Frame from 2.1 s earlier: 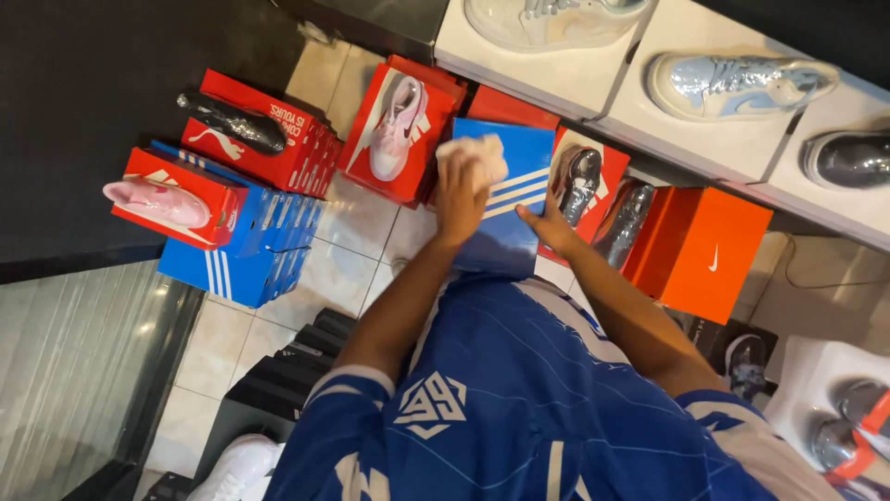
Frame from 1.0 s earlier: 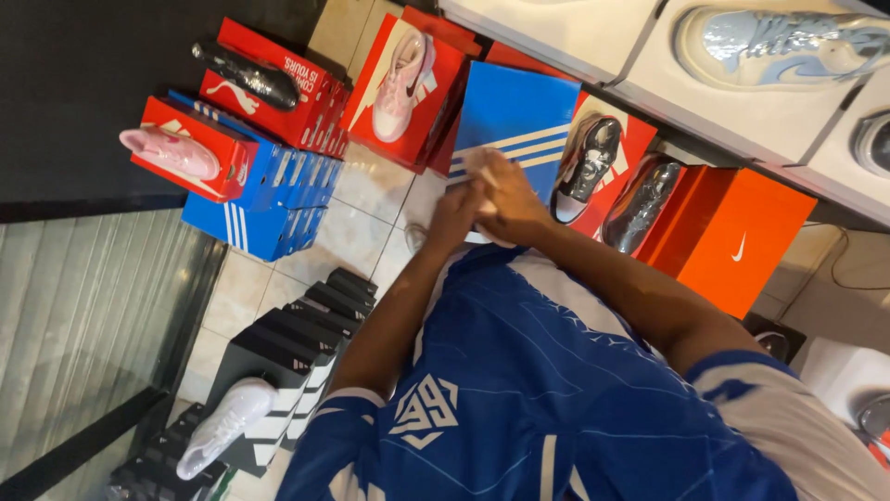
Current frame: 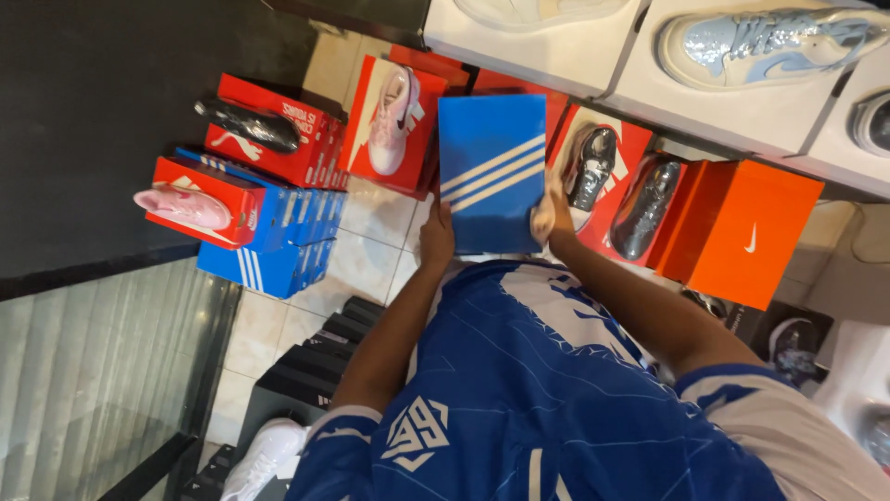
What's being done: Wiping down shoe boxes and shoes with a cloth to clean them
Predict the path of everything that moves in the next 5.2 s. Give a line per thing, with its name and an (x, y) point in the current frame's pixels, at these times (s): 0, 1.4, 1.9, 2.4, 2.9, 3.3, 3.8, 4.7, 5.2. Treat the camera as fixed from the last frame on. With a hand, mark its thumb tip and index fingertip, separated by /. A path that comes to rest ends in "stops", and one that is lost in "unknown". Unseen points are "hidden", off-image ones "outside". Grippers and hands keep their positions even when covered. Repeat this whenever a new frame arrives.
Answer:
pale pink cloth: (544, 216) (502, 227) (569, 206) (449, 126) (447, 129) (472, 220) (582, 272) (458, 270) (248, 332)
blue Adidas shoe box: (492, 174) (514, 190) (514, 184) (481, 172) (484, 170) (489, 172) (515, 191) (321, 245) (154, 326)
left hand: (450, 204)/(442, 193) (458, 211)/(458, 196) (454, 200)/(444, 179) (387, 187)/(392, 166) (380, 185)/(399, 183) (382, 189)/(408, 178) (498, 210)/(457, 182) (316, 322)/(292, 304) (142, 376)/(142, 369)
right hand: (538, 193)/(545, 183) (505, 248)/(493, 232) (567, 180)/(574, 161) (434, 124)/(469, 86) (423, 119)/(444, 84) (491, 216)/(485, 198) (554, 238)/(558, 229) (429, 253)/(395, 229) (203, 334)/(219, 294)

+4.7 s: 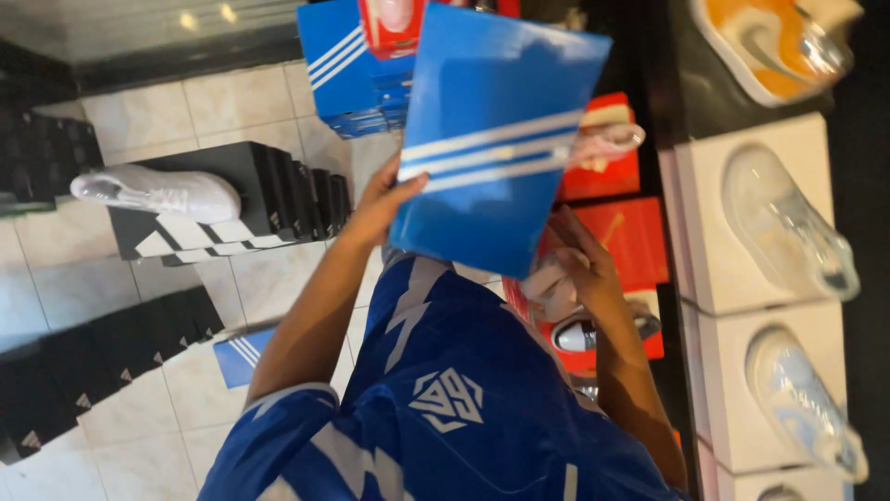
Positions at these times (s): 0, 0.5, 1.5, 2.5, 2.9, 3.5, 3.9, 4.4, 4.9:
pale pink cloth: (553, 283) (336, 106) (354, 114) (352, 103) (358, 108) (356, 240) (288, 296) (313, 221) (359, 133)
blue Adidas shoe box: (494, 143) outside (340, 50) (345, 57) (347, 54) (315, 52) stops
left hand: (433, 181)/(422, 145) (213, 7)/outside (312, 52)/(308, 60) (318, 51)/(310, 52) (321, 50)/(309, 49) (357, 259)/(345, 237) (298, 327)/(274, 302) (322, 240)/(310, 225) (351, 135)/(346, 137)
right hand: (553, 250)/(557, 208) (312, 59)/(343, 51) (367, 87)/(365, 100) (369, 83)/(363, 90) (373, 89)/(363, 92) (361, 249)/(366, 229) (306, 302)/(310, 275) (341, 206)/(344, 183) (343, 86)/(330, 54)

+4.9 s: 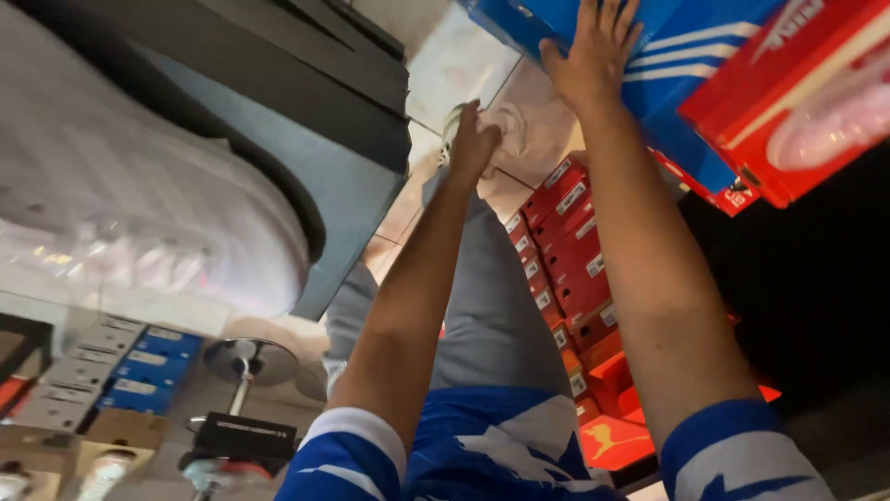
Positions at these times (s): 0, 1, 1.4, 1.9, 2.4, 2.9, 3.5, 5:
pale pink cloth: (503, 132) (497, 93) (391, 219) (249, 313) (147, 183) (161, 205) outside outside
blue Adidas shoe box: (120, 193) (120, 193) (120, 193) (120, 193) (120, 193) (113, 211) outside outside
left hand: (494, 133)/(479, 106) (496, 96)/(486, 62) (395, 207)/(389, 186) (206, 314)/(228, 296) (172, 225)/(179, 229) (131, 249)/(127, 247) outside outside
right hand: (547, 41)/outside (538, 66)/(568, 6) (427, 231)/(433, 212) (239, 305)/(238, 280) (125, 179)/(133, 159) (136, 203)/(139, 168) outside/(65, 482) outside

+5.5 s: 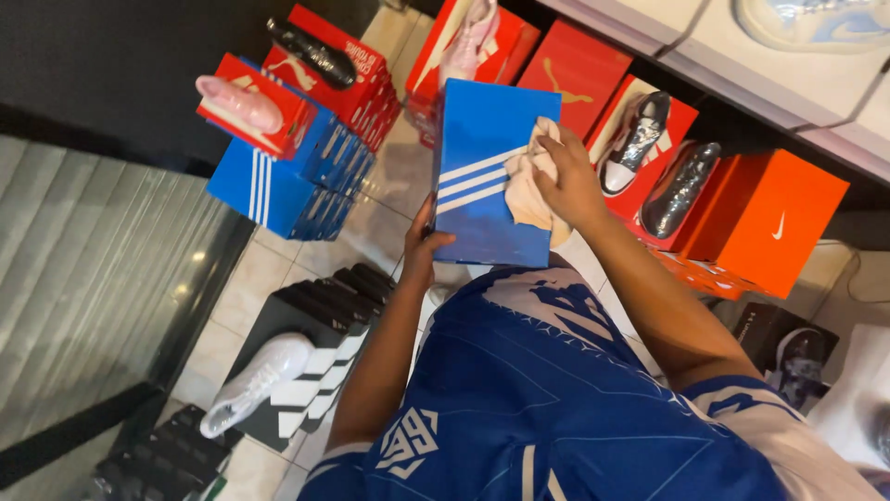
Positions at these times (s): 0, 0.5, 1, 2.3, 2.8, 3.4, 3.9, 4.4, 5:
pale pink cloth: (533, 185) (576, 149) (524, 69) (563, 212) (485, 200) (474, 121) (521, 30) (470, 167) (492, 108)
blue Adidas shoe box: (495, 174) (555, 129) (556, 131) (557, 104) (552, 101) (553, 100) (560, 100) (557, 99) (571, 49)
left hand: (460, 238)/(436, 192) (519, 184)/(499, 149) (521, 177)/(501, 144) (522, 151)/(504, 113) (510, 150)/(497, 113) (485, 142)/(473, 122) (513, 48)/(517, 29) (479, 179)/(485, 176) (485, 117)/(480, 92)
right hand: (531, 173)/(535, 138) (569, 152)/(563, 120) (523, 48)/(524, 51) (581, 205)/(568, 206) (465, 196)/(474, 190) (562, 127)/(582, 111) (560, 151)/(608, 97) (553, 144)/(605, 95) (550, 103)/(593, 39)

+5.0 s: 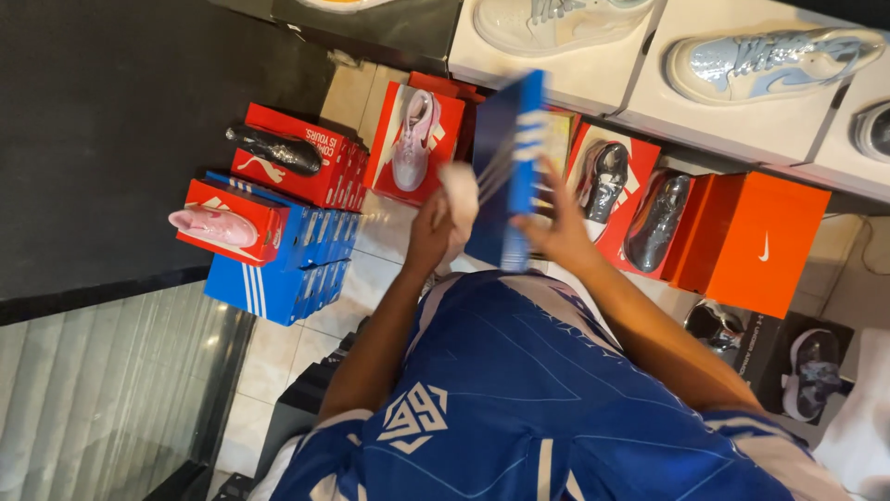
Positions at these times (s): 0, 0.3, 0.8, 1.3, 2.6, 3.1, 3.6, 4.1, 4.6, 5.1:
pale pink cloth: (458, 206) (430, 161) (418, 170) (402, 170) (589, 225) (602, 243) (599, 249) (564, 293) (389, 312) (336, 273)
blue Adidas shoe box: (517, 170) (509, 167) (482, 161) (472, 165) (536, 163) (533, 175) (530, 190) (455, 240) (251, 331) (186, 325)
left hand: (452, 218)/(444, 191) (434, 210)/(433, 176) (406, 184)/(397, 164) (397, 190)/(388, 164) (484, 195)/(484, 167) (515, 198)/(472, 187) (513, 208)/(480, 195) (431, 300)/(395, 267) (256, 380)/(250, 373) (215, 351)/(229, 350)
right hand: (506, 224)/(539, 155) (434, 225)/(442, 166) (431, 196)/(423, 188) (402, 166)/(400, 155) (589, 219)/(572, 202) (582, 205)/(572, 204) (563, 218)/(568, 212) (518, 271)/(522, 249) (339, 306)/(336, 279) (319, 255)/(322, 259)

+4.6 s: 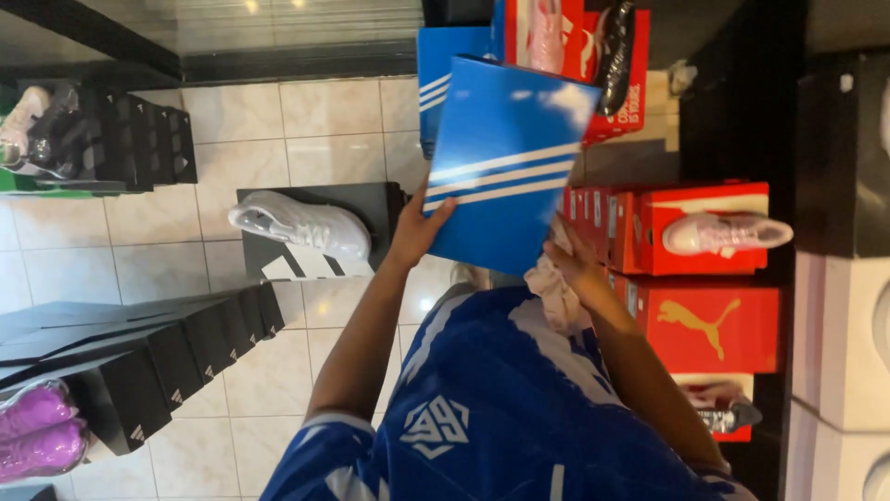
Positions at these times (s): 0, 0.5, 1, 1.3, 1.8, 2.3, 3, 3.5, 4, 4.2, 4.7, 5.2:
pale pink cloth: (556, 289) (521, 189) (512, 229) (476, 169) (470, 160) (460, 153) (487, 171) (529, 247) (686, 301) (708, 328) (747, 344) outside
blue Adidas shoe box: (508, 167) (438, 63) (444, 59) (453, 74) (457, 66) (458, 69) (462, 63) stops
pale pink sneaker with dark swoosh: (723, 234) (723, 234) (723, 234) (723, 234) (723, 234) (723, 234) (723, 234) (723, 234) (723, 234) (723, 234) (729, 223) (771, 285)
left hand: (466, 199)/(444, 174) (410, 100)/(407, 111) (425, 88)/(412, 91) (430, 95)/(414, 97) (433, 90)/(419, 94) (433, 95)/(420, 94) (424, 106)/(417, 102) (516, 245)/(531, 220) (678, 286)/(687, 276) (708, 298)/(716, 291) (700, 241)/(707, 205) (744, 299)/(786, 279)
right hand: (546, 239)/(556, 215) (531, 164)/(526, 167) (496, 210)/(497, 215) (480, 133)/(480, 146) (485, 126)/(473, 140) (476, 128)/(462, 135) (488, 176)/(466, 147) (531, 225)/(543, 202) (691, 293)/(707, 273) (717, 316)/(725, 308) (760, 333)/(773, 327) (835, 301)/(869, 290)

